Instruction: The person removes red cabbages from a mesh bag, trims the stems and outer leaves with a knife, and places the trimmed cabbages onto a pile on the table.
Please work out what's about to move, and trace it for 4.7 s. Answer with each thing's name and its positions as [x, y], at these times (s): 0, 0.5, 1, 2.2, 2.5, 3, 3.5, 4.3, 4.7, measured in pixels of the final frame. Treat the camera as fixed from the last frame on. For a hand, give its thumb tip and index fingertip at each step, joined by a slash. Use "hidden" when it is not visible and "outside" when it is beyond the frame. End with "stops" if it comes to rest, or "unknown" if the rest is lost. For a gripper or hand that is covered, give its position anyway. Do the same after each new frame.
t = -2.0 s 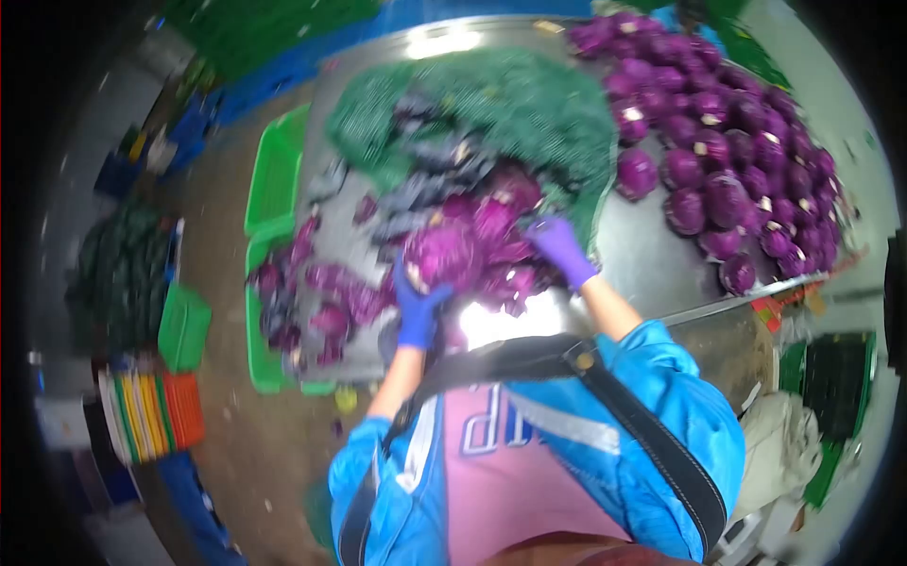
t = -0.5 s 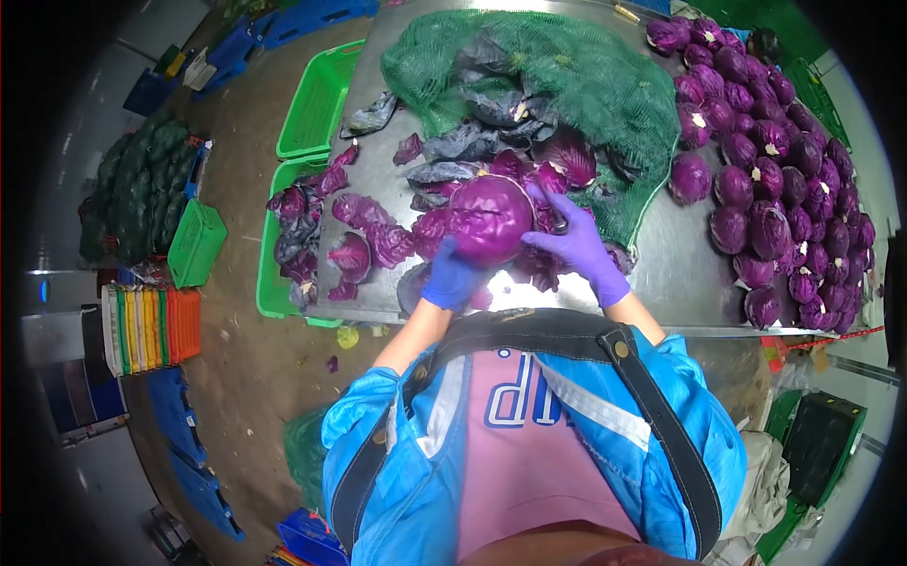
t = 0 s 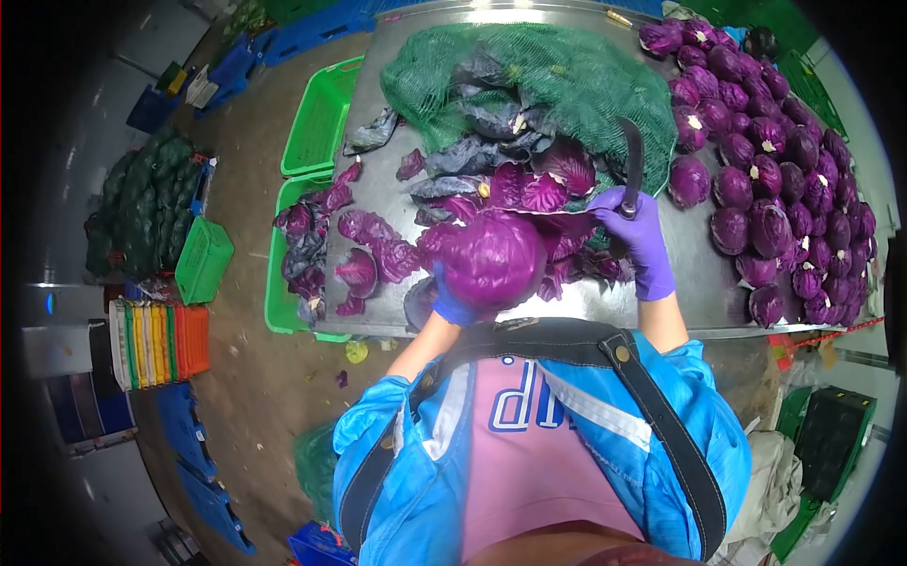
large red cabbage: [493, 260] [497, 275] [696, 203] hidden hidden hidden hidden hidden hidden
small red cabbage: hidden hidden hidden hidden hidden hidden hidden [524, 163] [516, 198]
curved knife: [632, 167] hidden hidden [659, 201] [658, 207] [597, 130] hidden hidden [558, 144]
bunch of purple cabbage leaves: [531, 226] [531, 226] [561, 200] [426, 212] [332, 191] [304, 234] stops
left hand: [432, 254]/[480, 230] [446, 243]/[484, 227] [570, 240]/[596, 205] [479, 271]/[493, 233] [347, 230]/[355, 210] [497, 230]/[504, 202] [519, 273]/[520, 241] [542, 266]/[527, 216] [530, 289]/[520, 239]
right hand: [597, 210]/[597, 206] [581, 211]/[584, 179] [736, 227]/[700, 198] [654, 187]/[641, 172] [652, 196]/[641, 181] [596, 154]/[592, 144] [573, 136]/[595, 116] [538, 123]/[536, 74] [547, 166]/[546, 156]

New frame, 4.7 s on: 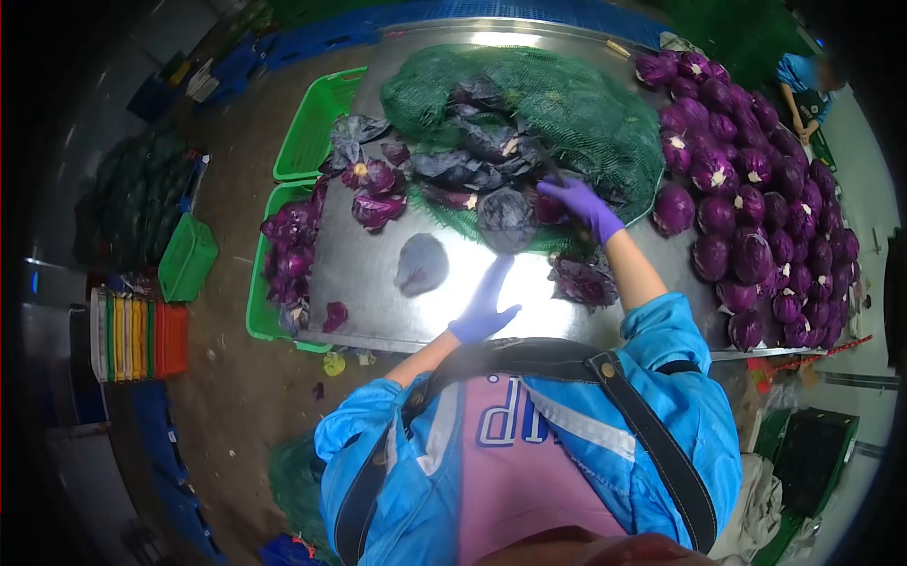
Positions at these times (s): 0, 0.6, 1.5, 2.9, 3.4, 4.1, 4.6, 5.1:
small red cabbage: [506, 219] [476, 256] [474, 275] [468, 272] [458, 288] [475, 263] [463, 270] [488, 263]
curved knife: [550, 168] [528, 262] [509, 281] [500, 266] [522, 254] [493, 259] [530, 237] [514, 249]
purple cabbage leaf: hidden hidden hidden hidden hidden hidden [504, 253] [530, 232]
left hand: [515, 309]/[508, 259] [491, 282]/[454, 234] [487, 301]/[448, 243] [481, 268]/[431, 229] [484, 302]/[461, 274] [493, 293]/[458, 237] [490, 291]/[455, 251] [494, 287]/[473, 236]
right hand: [538, 189]/[537, 180] [528, 269]/[528, 255] [520, 296]/[511, 278] [511, 277]/[505, 266] [524, 270]/[521, 259] [502, 274]/[498, 244] [534, 252]/[533, 251] [511, 256]/[515, 241]

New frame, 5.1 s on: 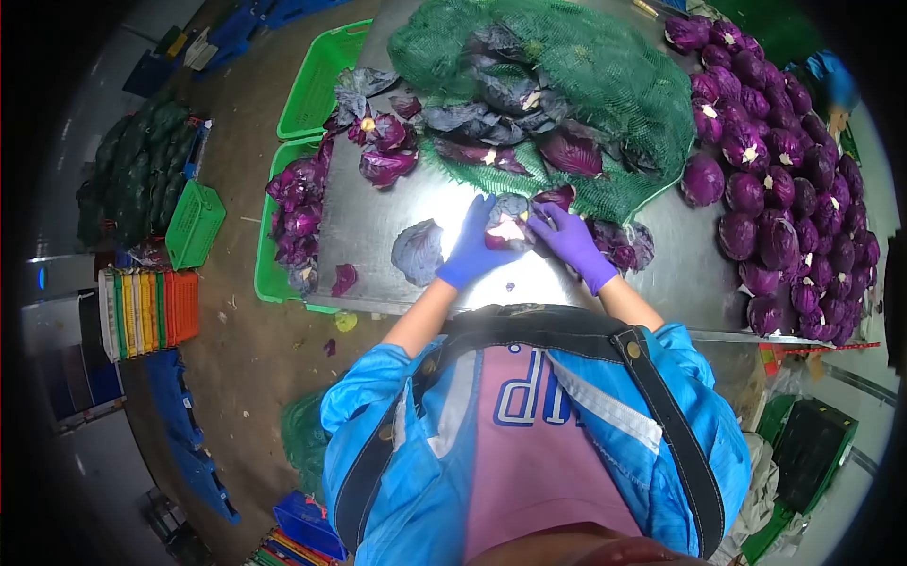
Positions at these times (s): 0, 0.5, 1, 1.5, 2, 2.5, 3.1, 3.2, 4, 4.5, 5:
small red cabbage: [507, 226] [510, 227] [505, 217] [511, 215] [524, 227] [496, 248] [527, 227] [534, 229] [539, 231] [509, 236] [502, 232]
curved knife: [536, 212] [531, 192] [506, 217] [514, 209] [565, 180] [555, 188] [541, 200] [534, 216] [548, 218] [541, 218] [535, 217]
left hand: [513, 252]/[491, 197] [517, 251]/[497, 191] [531, 242]/[494, 189] [535, 236]/[505, 193] [538, 258]/[495, 197] [502, 283]/[466, 221] [544, 249]/[518, 205] [546, 251]/[526, 211] [555, 259]/[517, 200] [520, 270]/[489, 215] [516, 263]/[478, 212]
right hand: [532, 221]/[536, 203] [541, 213]/[544, 183] [530, 236]/[529, 203] [535, 230]/[536, 200] [567, 186]/[572, 185] [561, 186]/[568, 167] [552, 230]/[560, 207] [554, 237]/[559, 209] [556, 228]/[559, 211] [583, 211]/[586, 194] [537, 234]/[539, 216]

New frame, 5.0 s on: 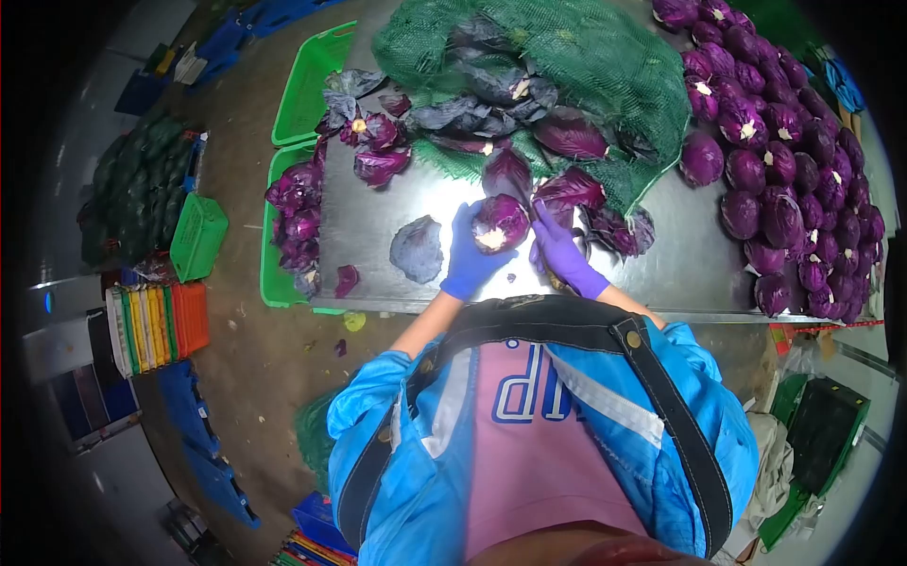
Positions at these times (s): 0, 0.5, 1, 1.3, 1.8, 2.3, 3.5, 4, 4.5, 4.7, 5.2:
small red cabbage: [499, 224] [492, 227] [498, 227] [498, 225] [506, 218] [514, 214] [521, 201] [511, 239] [501, 222] [499, 218] [497, 213]
curved knife: [531, 207] [564, 179] [518, 201] [521, 202] [532, 196] [518, 205] hidden [548, 167] [518, 201] [504, 217] [497, 206]
left hand: [514, 254]/[473, 205] [512, 254]/[468, 213] [517, 254]/[471, 213] [514, 256]/[471, 210] [509, 254]/[479, 191] [526, 238]/[504, 193] [552, 222]/[536, 190] [540, 278]/[528, 218] [528, 244]/[500, 199] [518, 247]/[480, 193] [521, 239]/[488, 197]
right hand: [534, 224]/[536, 205] [563, 201]/[562, 192] [528, 224]/[525, 208] [534, 217]/[531, 207] [529, 221]/[531, 195] [540, 229]/[539, 197] [543, 219]/[541, 187] [563, 187]/[565, 183] [539, 233]/[531, 206] [528, 236]/[529, 205] [521, 227]/[520, 197]

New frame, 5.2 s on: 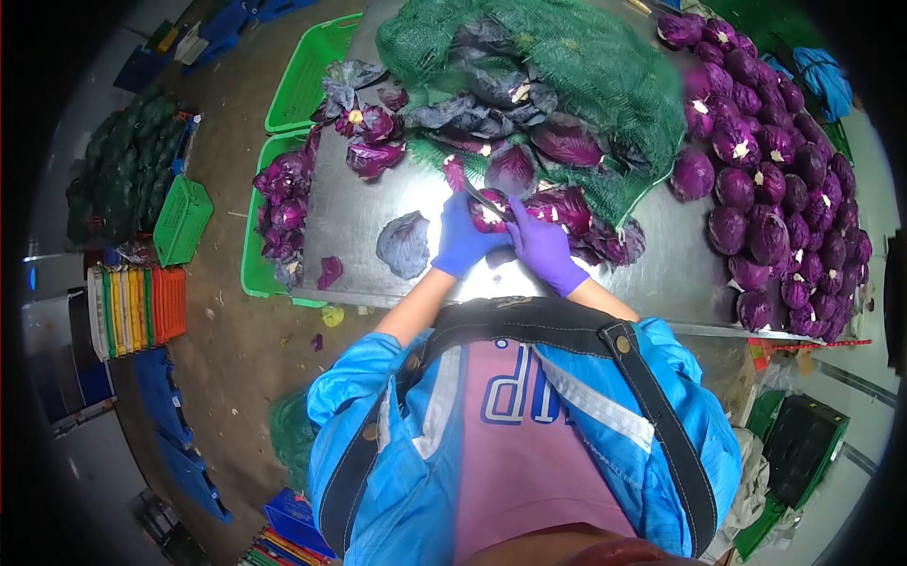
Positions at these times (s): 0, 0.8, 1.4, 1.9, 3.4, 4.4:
small red cabbage: [489, 212] [497, 221] [505, 225] [504, 227] [497, 237] [488, 245]
curved knife: [489, 205] [546, 228] [512, 189] [503, 204] [497, 199] [513, 209]
left hand: [511, 240]/[480, 197] [517, 248]/[473, 198] [520, 257]/[485, 197] [514, 261]/[488, 196] [513, 261]/[479, 209] [506, 277]/[480, 211]
right hand: [511, 228]/[513, 198] [530, 198]/[522, 196] [516, 223]/[521, 190] [509, 243]/[509, 194] [503, 231]/[505, 204] [502, 226]/[507, 196]

